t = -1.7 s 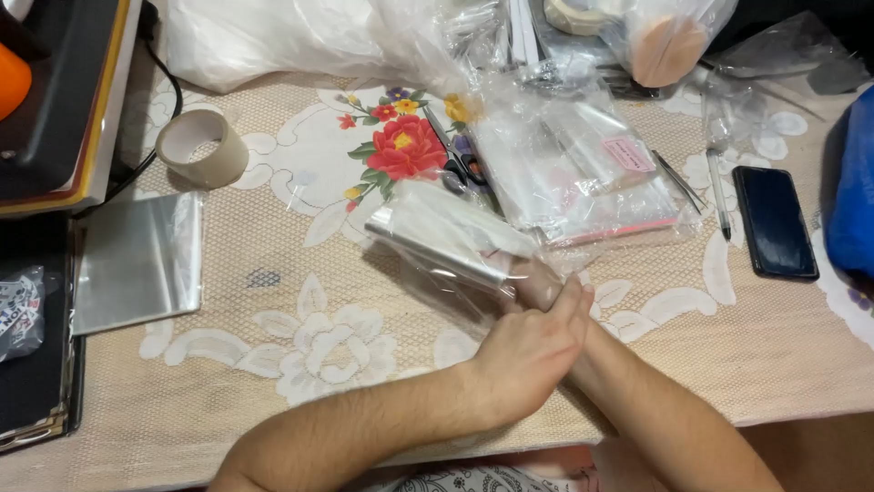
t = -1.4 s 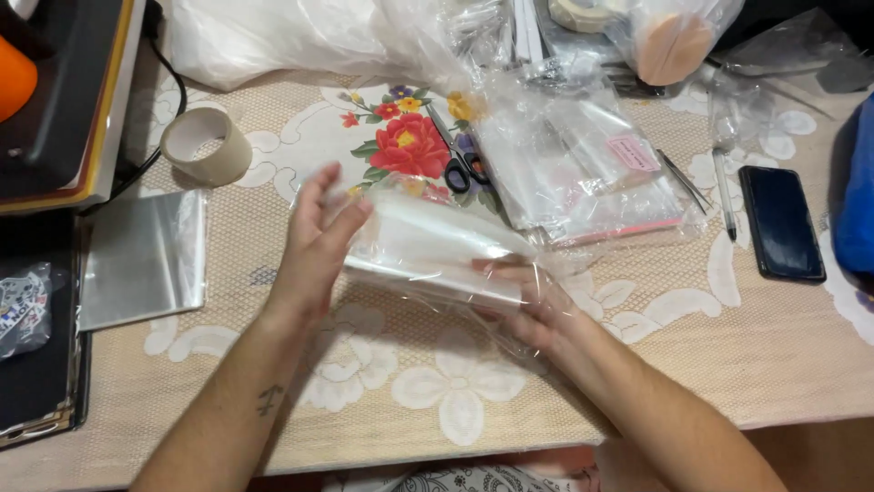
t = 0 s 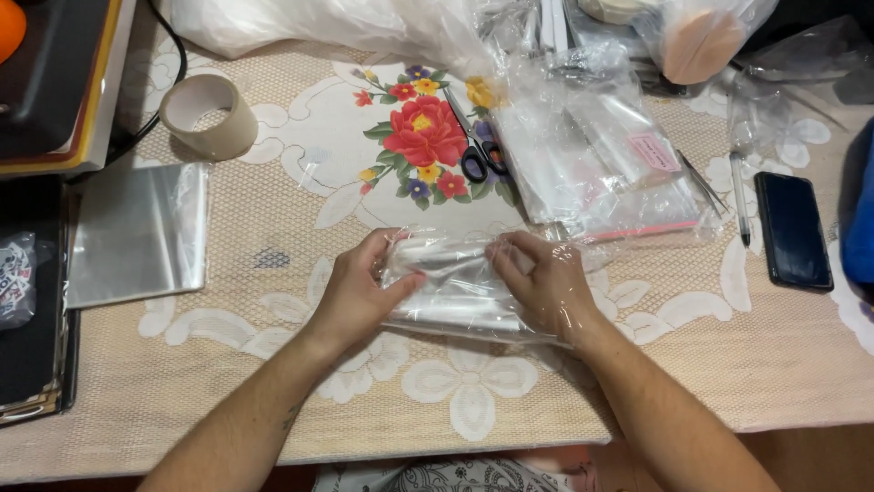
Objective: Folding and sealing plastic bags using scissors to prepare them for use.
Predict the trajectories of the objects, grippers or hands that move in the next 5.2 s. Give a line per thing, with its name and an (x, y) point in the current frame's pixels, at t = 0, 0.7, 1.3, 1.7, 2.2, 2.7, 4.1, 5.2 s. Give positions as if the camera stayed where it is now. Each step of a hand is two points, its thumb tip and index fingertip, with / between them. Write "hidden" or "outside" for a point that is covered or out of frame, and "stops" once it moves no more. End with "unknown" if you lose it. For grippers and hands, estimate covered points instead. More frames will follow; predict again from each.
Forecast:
clear plastic bag with stack of cellophane sleeves: (457, 284) (452, 286) (435, 284) (440, 282) (439, 288) (425, 270) (440, 278) (413, 250)
left hand: (419, 286)/(409, 237) (418, 269)/(390, 195) (384, 237)/(395, 203) (388, 244)/(409, 211) (393, 219)/(398, 209) (363, 193)/(358, 183) (510, 249)/(506, 230) (415, 148)/(407, 140)
right hand: (490, 256)/(499, 250) (517, 273)/(499, 266) (454, 288)/(409, 266) (451, 281)/(413, 249) (436, 285)/(410, 249) (415, 266)/(384, 248) (533, 213)/(532, 214) (510, 201)/(517, 186)

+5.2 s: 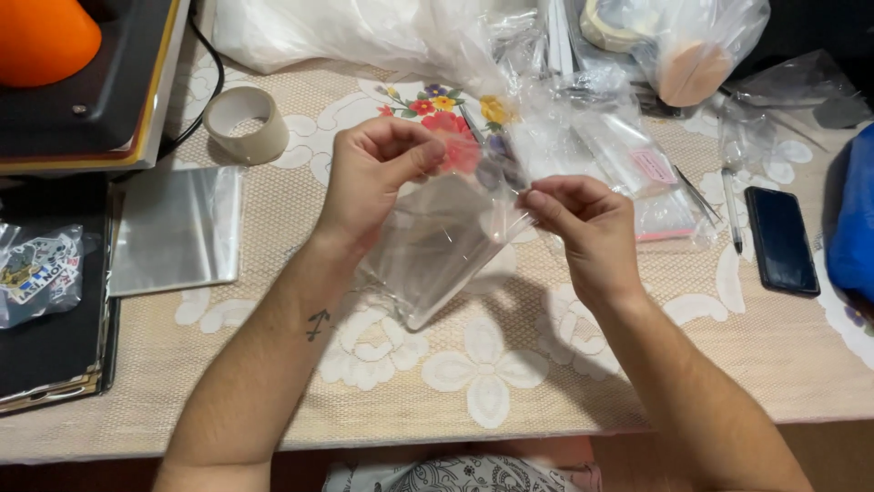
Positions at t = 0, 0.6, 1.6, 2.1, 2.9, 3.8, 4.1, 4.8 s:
clear plastic bag with stack of cellophane sleeves: (440, 239) (454, 197) (465, 214) (468, 207) (462, 185) (470, 136) (493, 115) (486, 159)
left hand: (446, 147)/(438, 140) (440, 228)/(433, 152) (474, 227)/(470, 202) (459, 222)/(461, 203) (353, 176)/(409, 128) (391, 222)/(450, 185) (443, 263)/(478, 217) (446, 213)/(458, 198)
right hand: (528, 196)/(534, 184) (527, 144)/(532, 127) (511, 196)/(512, 165) (480, 192)/(494, 91) (483, 106)/(483, 108) outside/(541, 7) outside/(548, 33) unknown

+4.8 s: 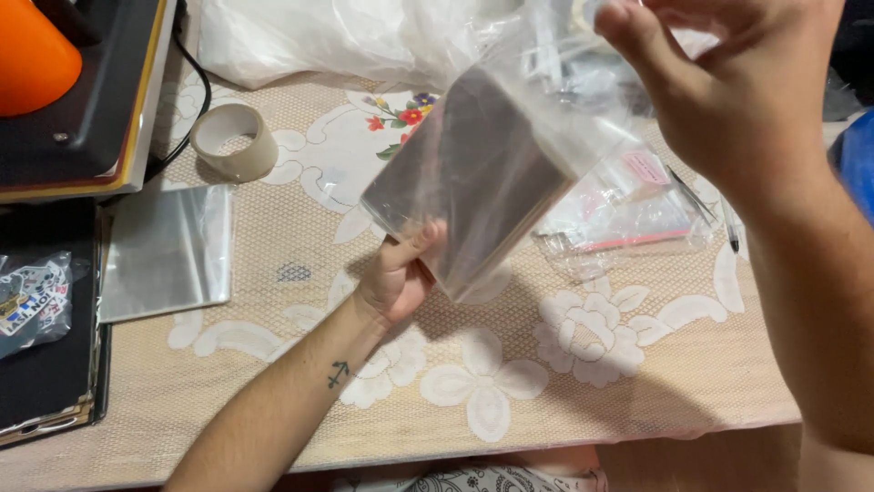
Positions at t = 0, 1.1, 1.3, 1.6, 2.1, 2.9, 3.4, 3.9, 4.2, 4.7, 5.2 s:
clear plastic bag with stack of cellophane sleeves: (478, 171) (440, 269) (435, 270) (442, 286) (446, 293) (429, 251) (444, 273) (457, 281) (452, 280) (466, 290) (455, 280)
left hand: (440, 227)/(451, 211) (385, 248)/(399, 267) (389, 249)/(423, 258) (400, 255)/(433, 263) (400, 258)/(443, 271) (384, 255)/(384, 252) (393, 269)/(397, 256) (416, 278)/(417, 254) (412, 276)/(414, 250) (421, 294)/(421, 256) (418, 289)/(426, 284)

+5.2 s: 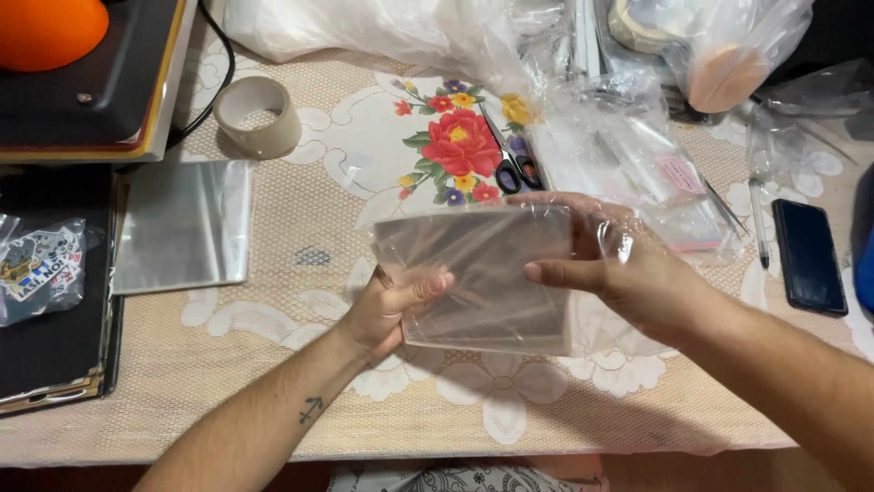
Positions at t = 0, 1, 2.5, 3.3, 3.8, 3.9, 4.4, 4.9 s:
clear plastic bag with stack of cellophane sleeves: (481, 277) (478, 280) (416, 199) (492, 229) (474, 235) (473, 241) (450, 284) (438, 297)
left hand: (438, 283)/(446, 279) (435, 286)/(444, 255) (368, 230)/(372, 218) (399, 255)/(419, 189) (455, 214)/(440, 221) (461, 214)/(458, 209) (414, 212)/(421, 225) (397, 200)/(406, 205)
right hand: (529, 276)/(506, 209) (544, 276)/(534, 266) (611, 261)/(612, 114) (514, 132)/(546, 127) (594, 197)/(541, 144) (566, 195)/(528, 183) (504, 212)/(492, 219) (486, 217)/(483, 223)

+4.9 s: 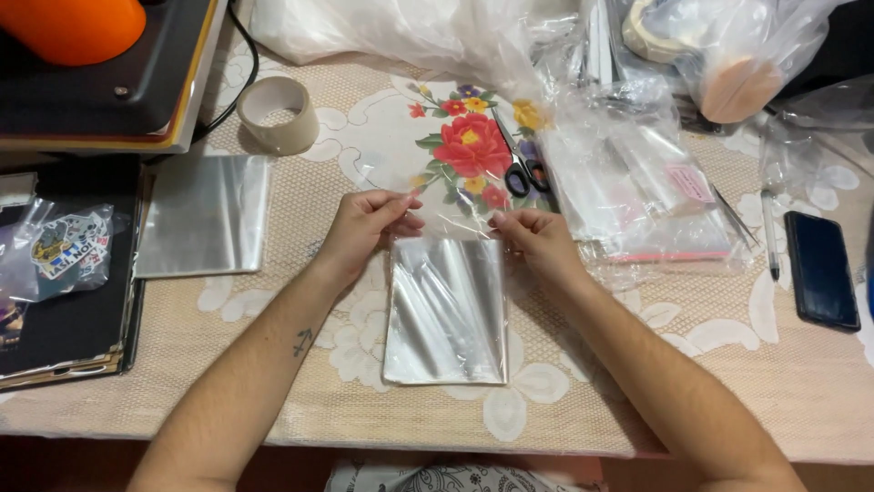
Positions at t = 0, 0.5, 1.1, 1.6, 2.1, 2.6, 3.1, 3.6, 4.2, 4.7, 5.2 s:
black-handled scissors: (519, 164) (519, 164) (519, 164) (519, 164) (519, 164) (519, 164) (519, 164) (517, 157) (578, 286) (558, 274) (559, 272)
strip of clear tape: hidden hidden hidden (287, 71) (431, 209) (473, 242) (457, 211) (470, 227) (550, 181) (539, 189) (547, 190)
left hand: (410, 198)/(419, 203) (370, 180)/(368, 181) (351, 177)/(296, 129) (350, 179)/(297, 128) (409, 208)/(420, 204) (467, 231)/(472, 225) (448, 222)/(447, 219) (464, 222)/(462, 222) (531, 197)/(530, 188) (521, 192)/(516, 185) (525, 201)/(521, 189)
right hand: (496, 217)/(493, 224) (461, 192)/(482, 175) (307, 78)/(324, 105) (288, 66)/(296, 75) (457, 228)/(450, 218) (483, 272)/(471, 226) (487, 232)/(492, 184) (523, 175)/(525, 162) (539, 342)/(549, 298) (514, 328)/(532, 293) (516, 320)/(533, 284)

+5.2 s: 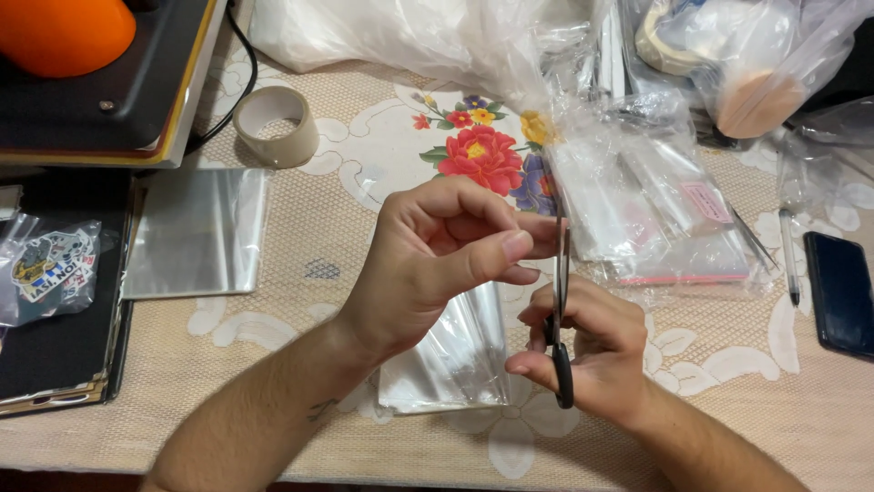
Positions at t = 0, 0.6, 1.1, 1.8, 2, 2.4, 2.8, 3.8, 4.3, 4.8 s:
black-handled scissors: (559, 314) (558, 313) (592, 298) (576, 294) (574, 291) (558, 300) (532, 295) (503, 180) (505, 194) (505, 194)
strip of clear tape: (546, 236) (546, 236) hidden hidden hidden hidden (499, 254) (490, 256) (485, 248) (499, 233)
left hand: (523, 249)/(518, 235) (523, 244)/(517, 233) (504, 224)/(498, 218) (318, 119)/(309, 122) (313, 120)/(303, 121) (320, 113)/(282, 85) (500, 248)/(495, 238) (475, 263)/(480, 248) (469, 256)/(471, 241) (420, 229)/(415, 208)
right hand: (512, 367)/(531, 324) (510, 362)/(531, 324) (532, 334)/(561, 314) (528, 314)/(554, 303) (528, 313)/(551, 301) (521, 316)/(550, 301) (538, 291)/(548, 294) (512, 217)/(515, 184) (500, 254)/(489, 229) (506, 232)/(508, 218)

